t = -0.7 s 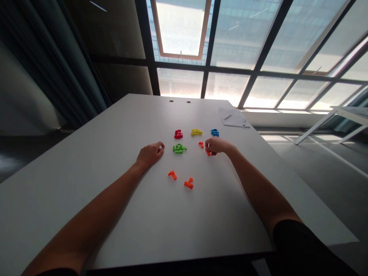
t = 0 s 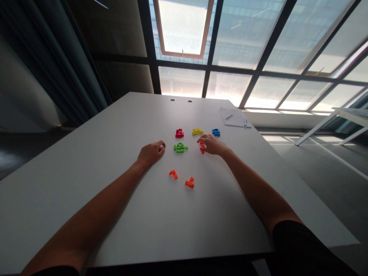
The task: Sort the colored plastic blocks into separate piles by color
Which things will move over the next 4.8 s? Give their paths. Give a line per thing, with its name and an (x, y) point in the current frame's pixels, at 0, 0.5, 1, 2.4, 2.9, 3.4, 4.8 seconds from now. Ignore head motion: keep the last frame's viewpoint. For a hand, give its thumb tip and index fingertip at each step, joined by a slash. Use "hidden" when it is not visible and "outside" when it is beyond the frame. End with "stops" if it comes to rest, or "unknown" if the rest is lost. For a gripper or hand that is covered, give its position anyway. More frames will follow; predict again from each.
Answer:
orange elbow block: (174, 174) (174, 174) (174, 174) (204, 153) (204, 151) (207, 148) (206, 146)
right hand: (201, 147)/(198, 143) (201, 143)/(200, 143) (199, 139)/(196, 140) (204, 159)/(197, 144) (203, 157)/(199, 146) (205, 149)/(208, 143) (196, 182)/(190, 181)

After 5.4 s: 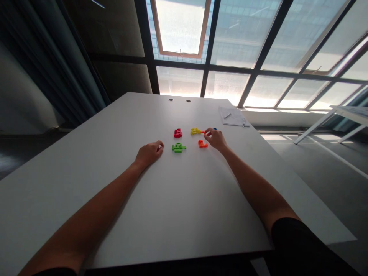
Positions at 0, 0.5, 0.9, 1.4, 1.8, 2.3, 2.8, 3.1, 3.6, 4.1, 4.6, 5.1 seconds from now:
orange T-shaped block: (205, 133) (205, 139) (205, 140) (204, 141) (204, 141) (204, 141) (204, 141) (204, 141) (204, 141) hidden hidden hidden
bunch of red blocks: (178, 133) (178, 133) (178, 133) (178, 133) (178, 133) (178, 133) (178, 133) (178, 133) (183, 133) (191, 131) (189, 132) (173, 144)
bunch of yellow blocks: (195, 131) (195, 131) (195, 131) (195, 131) (195, 131) (195, 131) (195, 131) (195, 131) (195, 131) (198, 131) (194, 136) (180, 148)
bunch of green blocks: (179, 148) (179, 148) (179, 148) (179, 148) (179, 148) (179, 148) (179, 148) (179, 148) (185, 144) (191, 141) (188, 144) (174, 158)
bunch of orange blocks: hidden hidden hidden (203, 144) (203, 144) (203, 144) (203, 144) (203, 144) (203, 144) (203, 144) (197, 150) (182, 162)
bunch of blue blocks: (215, 131) (215, 131) (215, 131) (215, 131) (215, 131) (215, 131) (215, 131) (215, 131) (215, 131) (206, 129) hidden hidden
left hand: (161, 148)/(162, 147) (162, 148)/(162, 147) (162, 148)/(163, 147) (172, 155)/(173, 154) (181, 189)/(187, 166) (181, 189)/(186, 165) (179, 167)/(182, 153) (182, 156)/(176, 132) (186, 150)/(188, 126) (193, 149)/(195, 126) (191, 156)/(194, 132) (180, 169)/(181, 144)
right hand: (205, 136)/(205, 134) (209, 138)/(205, 136) (209, 140)/(203, 137) (206, 140)/(201, 139) (201, 188)/(197, 162) (199, 187)/(197, 162) (209, 158)/(206, 153) (206, 161)/(202, 159) (214, 140)/(219, 131) (199, 132)/(202, 126) (190, 139)/(192, 134) (177, 144)/(178, 142)

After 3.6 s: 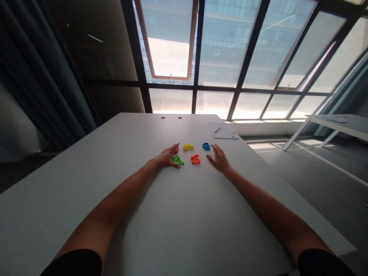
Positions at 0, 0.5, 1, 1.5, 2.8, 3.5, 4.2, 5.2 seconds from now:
bunch of red blocks: (175, 150) (183, 148) (181, 149) (165, 162) (151, 167) (133, 166) stops
bunch of yellow blocks: (189, 147) (190, 147) (186, 153) (172, 166) hidden (142, 163) (145, 166) (145, 166)
bunch of green blocks: (178, 161) (183, 157) (181, 161) (166, 178) (156, 188) (134, 189) (131, 184) (131, 184)
bunch of orange blocks: (195, 159) (195, 159) (190, 167) (175, 181) (159, 187) (141, 185) (141, 181) (141, 181)
bunch of blue blocks: (206, 146) (197, 145) hidden hidden (173, 162) (154, 160) (156, 162) (156, 162)
left hand: (179, 168)/(180, 143) (186, 166)/(187, 142) (185, 174)/(186, 148) (173, 189)/(173, 162) (182, 182)/(186, 167) (168, 179)/(171, 166) (185, 199)/(186, 173) (184, 197)/(185, 174)
right hand: (206, 155)/(211, 145) (191, 148)/(194, 141) (182, 156)/(184, 150) (170, 162)/(171, 160) (198, 159)/(196, 157) (197, 160)/(195, 161) (194, 187)/(194, 165) (192, 189)/(191, 172)

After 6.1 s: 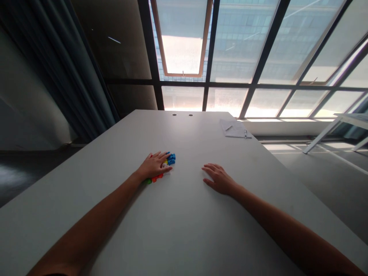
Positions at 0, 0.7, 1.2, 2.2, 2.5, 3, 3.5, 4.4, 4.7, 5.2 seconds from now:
bunch of yellow blocks: (166, 163) (192, 182) stops
bunch of green blocks: (149, 181) (172, 194) (173, 193) stops
bunch of orange blocks: (158, 177) (184, 199) stops
blue plastic block: hidden (190, 160) (190, 160) (199, 166) (204, 166) (206, 163) (210, 159) (210, 157) (212, 155) (213, 147)
green elbow block: hidden (142, 179) (162, 175) (176, 173) stops
left hand: (172, 168)/(171, 155) (193, 177)/(193, 163) (192, 186)/(189, 165) (176, 166)/(179, 161) (175, 169)/(178, 165) stops
right hand: (204, 180)/(201, 169) (204, 177)/(201, 165) (203, 177)/(201, 166) (206, 173)/(199, 166) (212, 166)/(208, 162) (208, 163)/(204, 162) (214, 159)/(210, 158) (215, 160)/(209, 159) (216, 159)/(211, 153) (210, 156)/(211, 149)

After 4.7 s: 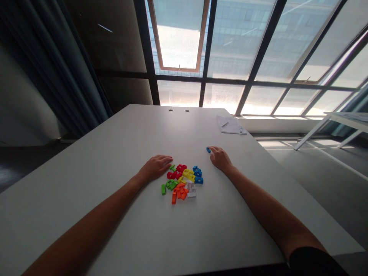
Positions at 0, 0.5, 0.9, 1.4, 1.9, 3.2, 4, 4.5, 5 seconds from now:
blue plastic block: (208, 150) (209, 143) (205, 137) (209, 136) stops
blue plastic block: (196, 169) (196, 169) (196, 169) (196, 169) (196, 169) (207, 156) (214, 141) (211, 134) (209, 135)
right hand: (212, 154)/(208, 148) (206, 152)/(207, 145) (202, 145)/(203, 139) (203, 143)/(208, 137) (205, 142)/(209, 136) (208, 156)/(204, 156) (212, 148)/(214, 142) (209, 139)/(213, 131) (210, 138)/(209, 133)

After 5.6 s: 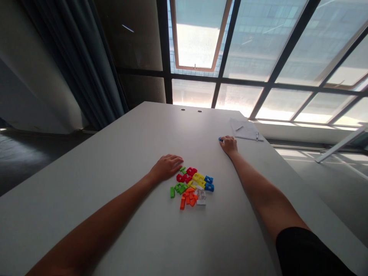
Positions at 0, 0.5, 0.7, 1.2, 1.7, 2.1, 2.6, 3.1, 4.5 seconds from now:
blue plastic block: (209, 179) (209, 179) (208, 179) (231, 151) (227, 142) stops
blue plastic block: (209, 187) (209, 187) (209, 187) (209, 187) (209, 187) (209, 187) (209, 187) (209, 179) (223, 145)
right hand: (222, 142)/(221, 139) (217, 166)/(213, 167) (214, 181)/(208, 181) (233, 152)/(231, 150) (227, 143)/(228, 142) (225, 141)/(227, 138) (220, 155)/(223, 149) (210, 181)/(209, 178) (221, 149)/(221, 144)

